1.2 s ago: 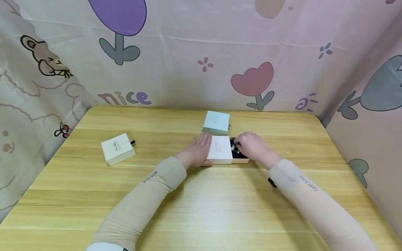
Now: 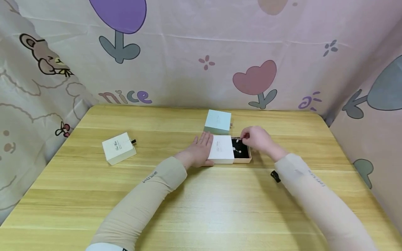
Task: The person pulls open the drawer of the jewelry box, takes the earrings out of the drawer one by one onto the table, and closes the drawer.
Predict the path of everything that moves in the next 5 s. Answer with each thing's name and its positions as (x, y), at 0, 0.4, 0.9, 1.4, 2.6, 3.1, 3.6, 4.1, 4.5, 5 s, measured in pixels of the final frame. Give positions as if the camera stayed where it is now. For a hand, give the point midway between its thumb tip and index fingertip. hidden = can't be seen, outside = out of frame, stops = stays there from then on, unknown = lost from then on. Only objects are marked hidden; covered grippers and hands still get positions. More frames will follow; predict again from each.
pearl drop earring: (239, 140) (254, 128) (261, 130) stops
pearl drop earring: (238, 151) (238, 151) (238, 151) (238, 151) (238, 151) (238, 151) (238, 151) (236, 151) (236, 150) (247, 140)
right hand: (240, 140) (256, 127) (263, 130) (263, 131) (262, 131) (244, 143) (238, 155) (238, 154) (237, 154) (248, 141)

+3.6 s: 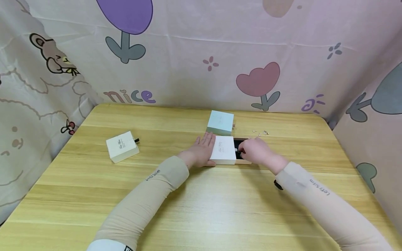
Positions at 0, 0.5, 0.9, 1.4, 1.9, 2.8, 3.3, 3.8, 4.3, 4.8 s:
pearl drop earring: (239, 151) (239, 151) (238, 151) (249, 141) (270, 130) (270, 131) (271, 133) stops
right hand: (240, 156) (240, 155) (240, 154) (251, 142) (270, 131) (271, 131) (273, 133) (274, 134) (275, 134) (275, 131)

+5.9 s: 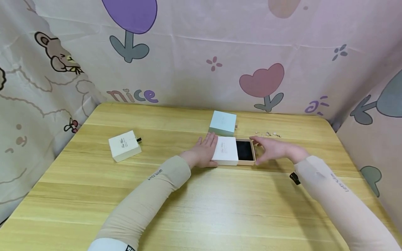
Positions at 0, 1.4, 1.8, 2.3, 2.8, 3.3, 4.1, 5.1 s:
pale pink jewelry box: (225, 151) (225, 151) (225, 151) (225, 151) (225, 151) (225, 151) (223, 151) (195, 128)
right hand: (249, 150) (245, 151) (241, 150) (238, 150) (235, 151) (233, 151) (230, 150) (251, 154)

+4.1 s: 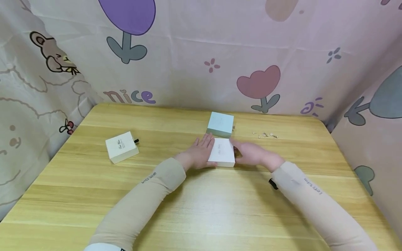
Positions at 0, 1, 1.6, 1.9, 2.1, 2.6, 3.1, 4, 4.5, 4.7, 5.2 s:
pale pink jewelry box: (221, 152) (193, 129) stops
cream jewelry box with black tab: (122, 147) (122, 147) (122, 147) (122, 147) (122, 146) (131, 146) (139, 145) (182, 152) (196, 152) (203, 152) (213, 152)
left hand: (212, 152) (183, 132) (183, 131) (154, 130) (136, 136) unknown
right hand: (228, 150) (248, 154) (249, 157) (247, 157) (247, 157) (247, 157) (248, 158) (241, 159) (241, 160) (242, 160) (246, 160)

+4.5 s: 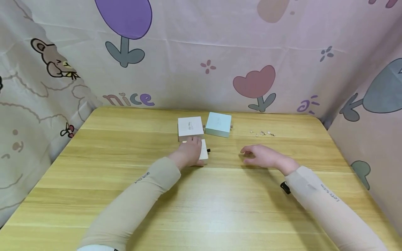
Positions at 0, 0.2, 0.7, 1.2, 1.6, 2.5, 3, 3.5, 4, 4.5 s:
cream jewelry box with black tab: (195, 151) (201, 151) (211, 151) (214, 150) (217, 149) stops
left hand: (198, 153) (204, 151) (214, 150) (208, 151) (213, 149) unknown
right hand: (239, 158) (239, 159) (243, 158) (242, 158) (238, 153) (226, 149) (228, 150) (235, 151) (240, 150) (243, 151)

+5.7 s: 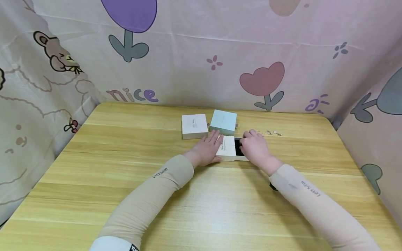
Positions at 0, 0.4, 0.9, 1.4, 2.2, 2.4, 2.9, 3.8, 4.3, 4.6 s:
right hand: (238, 147) (238, 147) (240, 145) (244, 138) (247, 129) (247, 130) (249, 127) (237, 154) stops

